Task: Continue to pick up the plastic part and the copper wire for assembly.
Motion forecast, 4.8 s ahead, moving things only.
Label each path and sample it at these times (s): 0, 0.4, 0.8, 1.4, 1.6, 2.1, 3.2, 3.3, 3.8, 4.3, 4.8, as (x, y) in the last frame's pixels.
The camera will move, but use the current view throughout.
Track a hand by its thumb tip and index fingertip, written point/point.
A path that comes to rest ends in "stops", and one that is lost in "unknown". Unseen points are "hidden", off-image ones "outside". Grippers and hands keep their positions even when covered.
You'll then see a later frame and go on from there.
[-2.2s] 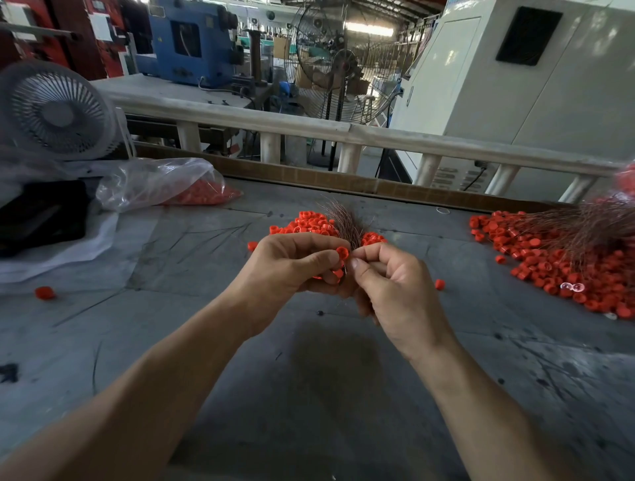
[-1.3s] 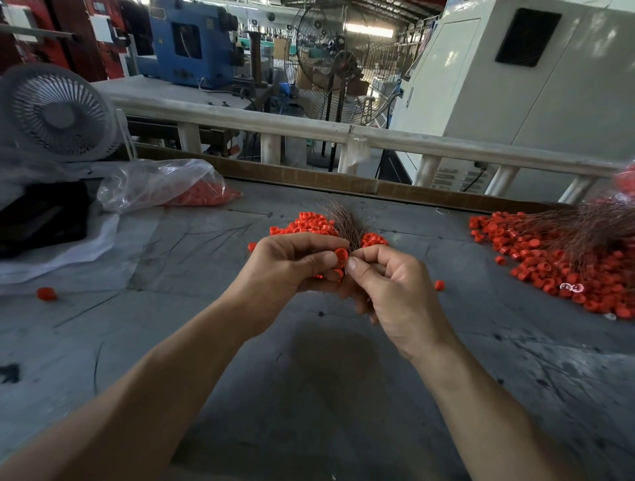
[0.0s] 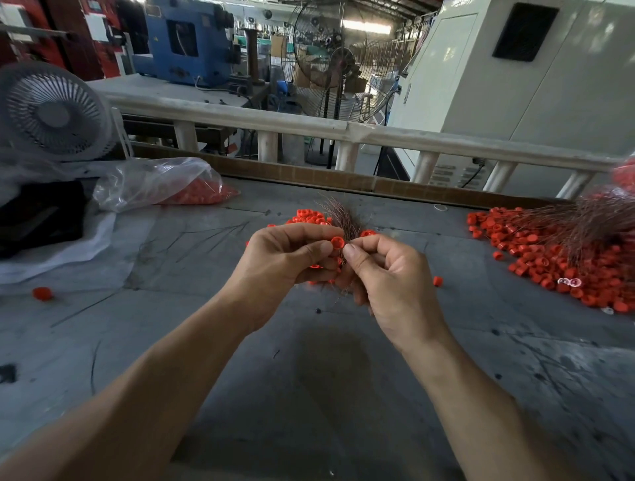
red plastic cap: (337, 243) (338, 245) (338, 244) (339, 245) (339, 245) (339, 244) (336, 243) (334, 241) (324, 239) (328, 245) (334, 250)
right hand: (349, 245)/(343, 253) (348, 248)/(343, 257) (347, 247)/(344, 254) (346, 246)/(339, 253) (347, 246)/(340, 252) (350, 243)/(343, 248) (350, 249)/(344, 241) (350, 250)/(340, 246) (387, 262)/(389, 274) (380, 268)/(382, 274) (345, 249)/(346, 245)

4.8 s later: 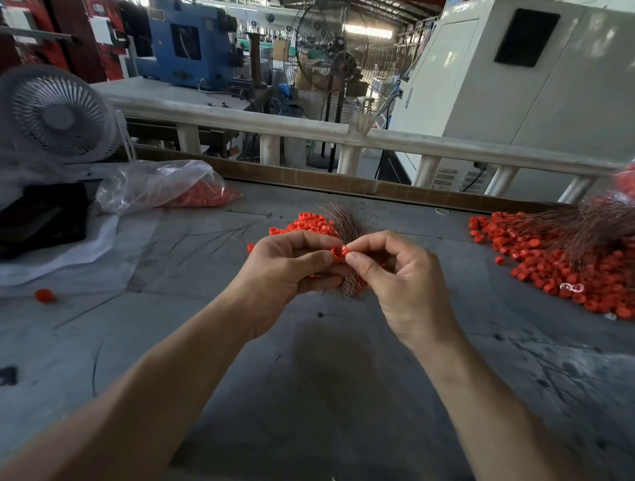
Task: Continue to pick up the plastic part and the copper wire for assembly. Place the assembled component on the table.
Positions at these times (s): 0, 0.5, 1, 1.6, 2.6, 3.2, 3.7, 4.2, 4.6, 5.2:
red plastic cap: (336, 254) (339, 257) (338, 256) (344, 253) (339, 252) (370, 249) hidden hidden hidden hidden
small red plastic insert: (345, 251) (343, 256) (340, 255) (346, 253) (341, 252) (372, 249) hidden hidden hidden hidden
left hand: (328, 259)/(338, 251) (336, 263)/(344, 254) (332, 260)/(340, 255) (336, 253)/(347, 253) (331, 256)/(339, 262) (326, 263)/(336, 262) (309, 268)/(311, 268) (332, 277)/(332, 275) (345, 279)/(353, 267) (333, 238)/(333, 239)
right hand: (347, 253)/(348, 249) (346, 261)/(344, 256) (338, 266)/(340, 256) (348, 260)/(348, 253) (341, 254)/(343, 253) (368, 252)/(366, 236) (416, 272)/(417, 262) (361, 280)/(364, 283) (352, 270)/(359, 278) (348, 256)/(345, 257)

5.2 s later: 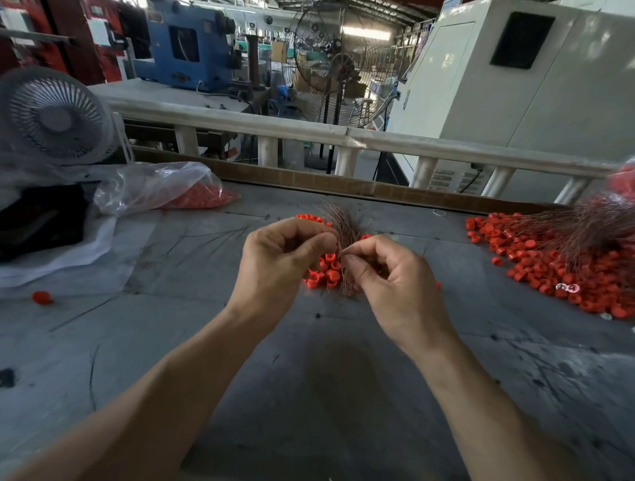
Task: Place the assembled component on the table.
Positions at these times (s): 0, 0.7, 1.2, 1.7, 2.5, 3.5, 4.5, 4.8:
red plastic cap: hidden hidden (308, 267) (330, 246) (335, 248) (339, 251) (335, 245) (331, 244)
thin copper wire: (338, 250) (383, 299) (384, 312) (346, 252) (344, 256) (347, 259) (341, 262) hidden
left hand: (330, 239)/(330, 241) (321, 282)/(313, 267) (319, 268)/(318, 257) (330, 259)/(331, 241) (330, 259)/(339, 243) (328, 253)/(338, 243) (327, 247)/(338, 244) (325, 246)/(333, 242)
right hand: (345, 258)/(342, 258) (394, 235)/(385, 239) (374, 243)/(369, 248) (352, 251)/(349, 255) (347, 253)/(343, 255) (347, 255)/(344, 253) (344, 259)/(334, 248) (359, 250)/(343, 249)

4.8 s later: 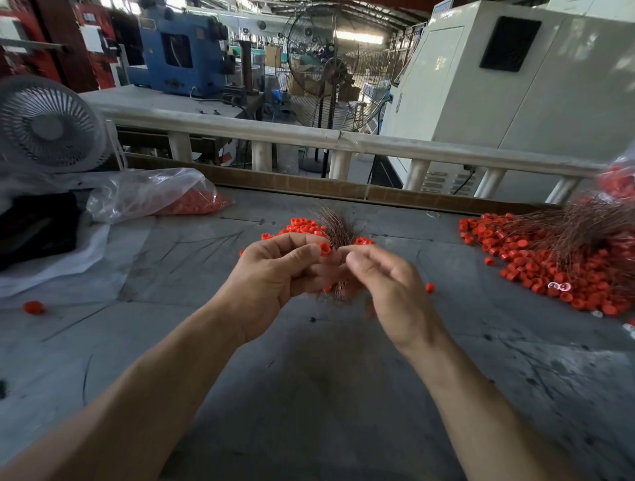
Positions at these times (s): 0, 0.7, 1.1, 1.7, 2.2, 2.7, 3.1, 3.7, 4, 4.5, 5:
red plastic cap: (324, 248) (324, 252) (325, 254) (328, 255) (331, 259) (331, 257) (333, 256) (334, 257) (334, 258) (329, 260) (396, 254)
small red plastic insert: hidden hidden hidden (334, 255) (338, 259) (334, 256) (335, 255) (336, 257) (336, 258) (331, 260) (396, 254)
left hand: (318, 250)/(326, 246) (317, 251)/(324, 250) (318, 254)/(325, 252) (322, 256)/(328, 254) (327, 260)/(331, 258) (327, 260)/(331, 259) (324, 261)/(329, 255) (326, 259)/(334, 258) (322, 259)/(332, 261) (323, 264)/(328, 262) (312, 263)/(323, 262)
right hand: (352, 253)/(337, 252) (372, 269)/(364, 261) (369, 259)/(365, 262) (338, 253)/(338, 253) (343, 256)/(343, 259) (339, 261)/(336, 258) (338, 260)/(336, 258) (336, 262)/(334, 258) (343, 263)/(341, 259) (332, 267)/(328, 256) (394, 255)/(391, 244)

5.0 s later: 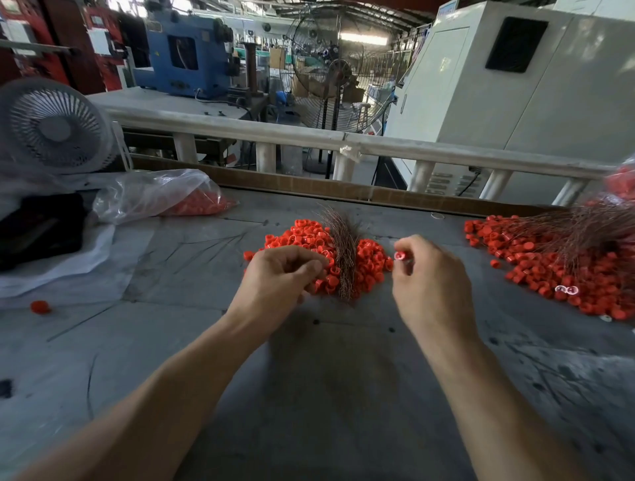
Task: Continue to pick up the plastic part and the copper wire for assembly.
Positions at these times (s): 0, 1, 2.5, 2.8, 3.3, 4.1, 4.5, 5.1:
thin copper wire: hidden hidden (321, 244) (343, 242) (380, 295) (353, 258) (347, 256) (346, 258)
red plastic cap: hidden hidden hidden hidden hidden (303, 262) (330, 258) (334, 257)
left hand: (315, 265)/(327, 263) (309, 276)/(314, 271) (279, 226)/(284, 230) (290, 244)/(295, 251) (307, 274)/(302, 269) (315, 264)/(315, 253) (332, 270)/(333, 253) (328, 265)/(341, 248)
right hand: (399, 257)/(395, 246) (360, 267)/(359, 255) (355, 254)/(353, 252) (388, 237)/(391, 237) (391, 244)/(387, 243) (356, 259)/(352, 258) (355, 256)/(352, 259) (351, 256)/(350, 260)

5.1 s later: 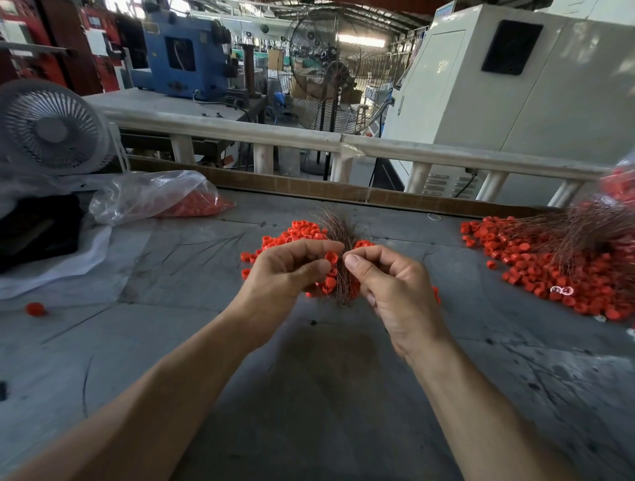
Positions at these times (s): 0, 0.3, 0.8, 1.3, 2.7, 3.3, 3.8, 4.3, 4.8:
left hand: (325, 266)/(338, 249) (323, 261)/(337, 249) (322, 262)/(337, 248) (323, 261)/(336, 253) (321, 253)/(328, 253) (321, 256)/(328, 256) (320, 257)/(328, 256) (326, 259)/(334, 258) (330, 263)/(335, 257)
right hand: (348, 257)/(347, 261) (343, 262)/(341, 263) (342, 260)/(340, 265) (343, 262)/(342, 268) (384, 275)/(382, 276) (354, 261)/(352, 261) (344, 261)/(337, 253) (349, 257)/(345, 248) (344, 262)/(341, 257)

